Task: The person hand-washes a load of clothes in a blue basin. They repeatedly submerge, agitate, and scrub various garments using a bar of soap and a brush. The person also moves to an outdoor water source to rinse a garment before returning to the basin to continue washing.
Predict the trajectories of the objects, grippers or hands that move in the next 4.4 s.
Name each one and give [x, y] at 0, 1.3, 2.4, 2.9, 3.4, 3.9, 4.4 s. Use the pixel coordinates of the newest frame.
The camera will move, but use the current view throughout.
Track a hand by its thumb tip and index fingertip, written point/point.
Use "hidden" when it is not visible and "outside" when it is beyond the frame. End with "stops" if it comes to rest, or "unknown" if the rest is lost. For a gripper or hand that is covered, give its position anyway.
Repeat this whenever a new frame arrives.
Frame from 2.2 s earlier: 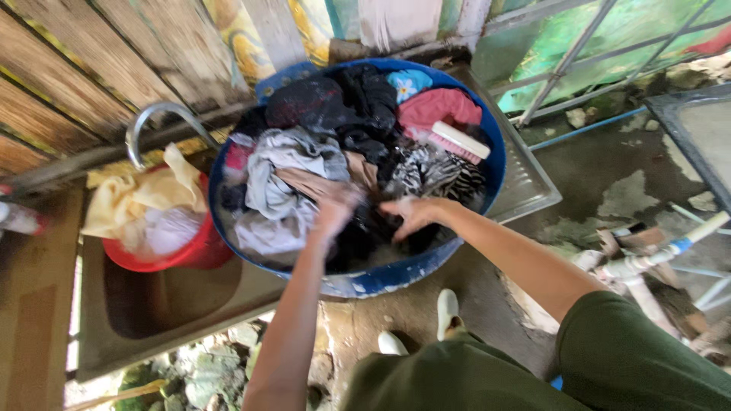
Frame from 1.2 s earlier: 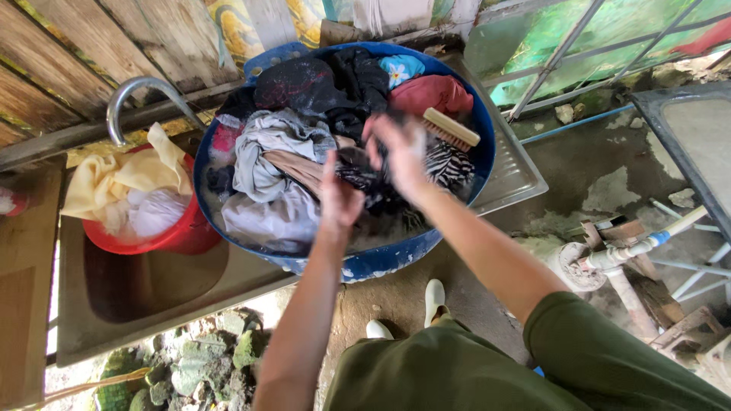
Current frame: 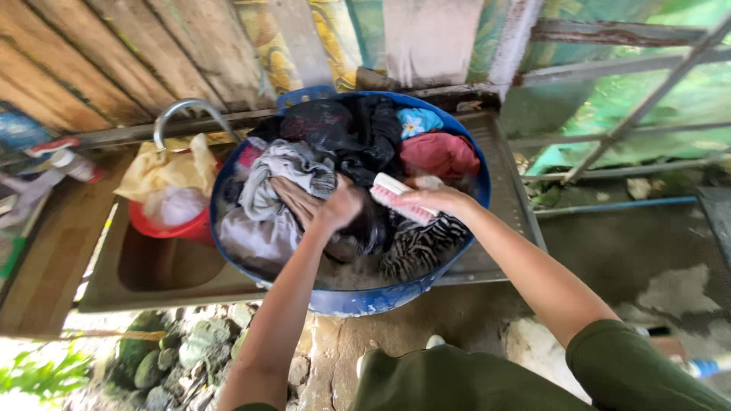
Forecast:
black wet garment: [365, 226] [358, 173] [340, 176] [322, 202] [349, 251] [348, 254] [342, 233]
white scrub brush with pink bristles: [404, 198] [282, 168] [418, 170] stops
left hand: [360, 203]/[364, 201] [286, 202]/[290, 194] [290, 199]/[295, 182] [308, 204]/[318, 190] [343, 268]/[336, 251] [340, 231]/[342, 230] [337, 199]/[354, 200]
right hand: [394, 203]/[396, 193] [314, 179]/[319, 146] [393, 180]/[395, 138] [327, 196]/[330, 178] [353, 245]/[357, 235] [357, 243]/[358, 237] [319, 213]/[327, 198]

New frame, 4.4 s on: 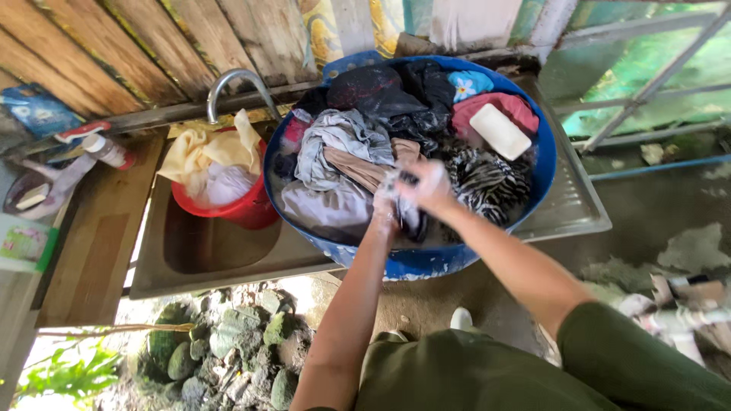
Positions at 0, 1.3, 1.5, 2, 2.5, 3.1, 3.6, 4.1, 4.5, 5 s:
black wet garment: [407, 202] [406, 205] [413, 203] [416, 187] [438, 160] [419, 189] [416, 195] [420, 169] [417, 196] [386, 197]
left hand: [393, 171]/[409, 171] [408, 174]/[424, 173] [410, 176]/[412, 182] [404, 162]/[410, 161] [401, 181]/[407, 187] [413, 181]/[406, 175] [397, 174]/[409, 175] [381, 187]/[378, 178] [403, 173]/[419, 177] [352, 151]/[366, 155]
right hand: [393, 180]/[399, 165] [399, 200]/[412, 196] [431, 211]/[439, 206] [402, 171]/[407, 169] [481, 106]/[468, 108] [427, 171]/[437, 166] [396, 173]/[401, 169] [458, 104]/[441, 118] [418, 163]/[434, 158] [426, 209]/[431, 204]

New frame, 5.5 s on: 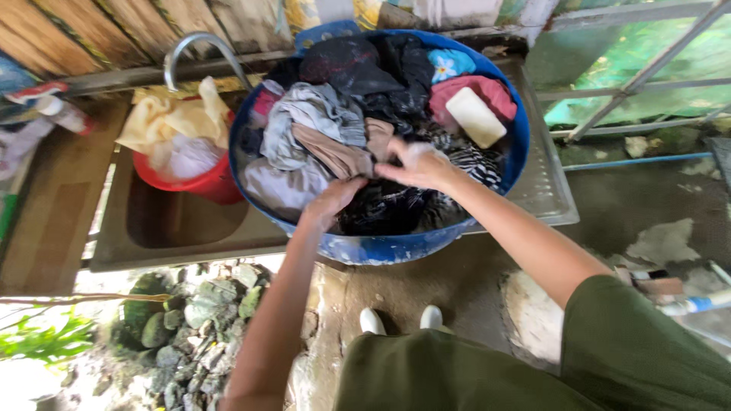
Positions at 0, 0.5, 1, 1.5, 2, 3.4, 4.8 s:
black wet garment: [383, 207] [405, 191] [377, 189] [390, 208] [393, 202] [354, 165] [358, 166]
white scrub brush with pink bristles: [475, 116] [475, 116] [475, 116] [475, 116] [475, 116] [354, 145] [473, 124]
left hand: [366, 181]/[368, 185] [384, 212]/[373, 202] [358, 166]/[373, 166] [381, 203]/[359, 189] [387, 194]/[371, 195] [326, 176]/[320, 173] [345, 149]/[362, 148]
right hand: [377, 175]/[381, 158] [417, 154]/[412, 151] [368, 171]/[372, 170] [405, 189]/[406, 170] [418, 177]/[415, 157] [357, 167]/[351, 130] [348, 171]/[358, 150]

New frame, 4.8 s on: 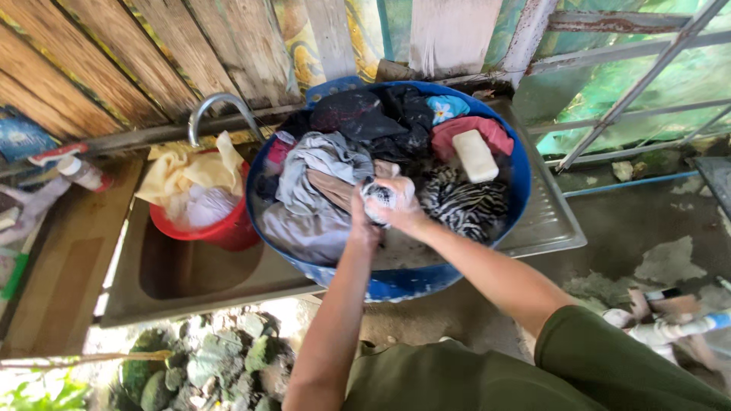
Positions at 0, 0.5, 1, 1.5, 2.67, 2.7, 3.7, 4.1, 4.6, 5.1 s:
black wet garment: [377, 199] [395, 244] [387, 212] [386, 220] [397, 208] [396, 210] [396, 243] [396, 223] [398, 207] [397, 210]
left hand: [363, 183]/[379, 182] [391, 245]/[381, 249] [366, 192]/[379, 190] [376, 196]/[388, 198] [372, 202]/[394, 196] [371, 202]/[394, 196] [396, 241]/[382, 234] [384, 216]/[388, 221] [373, 201]/[386, 200] [379, 200]/[394, 202]
right hand: [370, 203]/[378, 184] [414, 246]/[408, 239] [384, 213]/[381, 209] [375, 214]/[379, 211] [392, 202]/[398, 191] [398, 198]/[403, 186] [391, 234]/[399, 208] [414, 204]/[408, 195] [398, 181]/[394, 170] [379, 202]/[386, 198]

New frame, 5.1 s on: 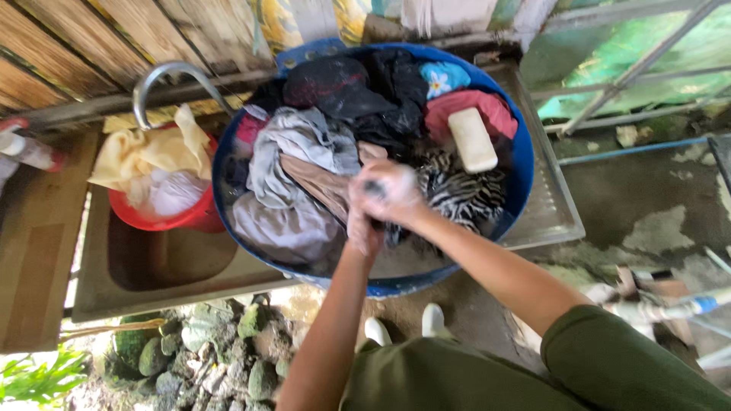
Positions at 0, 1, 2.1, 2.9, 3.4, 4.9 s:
black wet garment: [378, 200] [362, 211] [388, 194] [382, 186] [393, 195] [414, 206]
left hand: [358, 184]/[375, 185] [353, 186]/[365, 184] [352, 202]/[357, 201] [384, 186]/[383, 179] [369, 180]/[367, 170] [378, 172]/[391, 168]
right hand: [355, 197]/[364, 191] [349, 213]/[353, 198] [404, 155]/[394, 148] [411, 145]/[393, 170] [425, 167]/[421, 177] [401, 191]/[406, 169]

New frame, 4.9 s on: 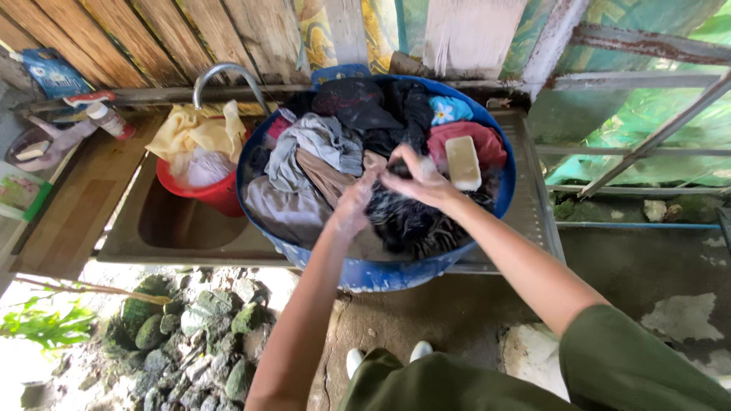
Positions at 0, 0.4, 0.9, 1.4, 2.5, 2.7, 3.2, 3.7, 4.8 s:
black wet garment: [394, 205] [379, 177] [367, 216] [371, 243] [383, 181] [373, 183] [383, 180] [372, 197] [365, 195]
left hand: [368, 171]/[384, 174] [358, 212]/[339, 216] [356, 228]/[348, 221] [372, 249]/[370, 230] [355, 219]/[354, 209] [348, 158]/[357, 158] [379, 206]/[375, 187] [364, 182]/[364, 177] [353, 220]/[358, 210]
right hand: [381, 187]/[391, 173] [418, 118]/[394, 122] [377, 191]/[378, 176] [386, 255]/[376, 247] [412, 132]/[404, 132] [397, 128]/[390, 138] [393, 166]/[388, 154] [376, 170]/[376, 155] [371, 161]/[377, 163]

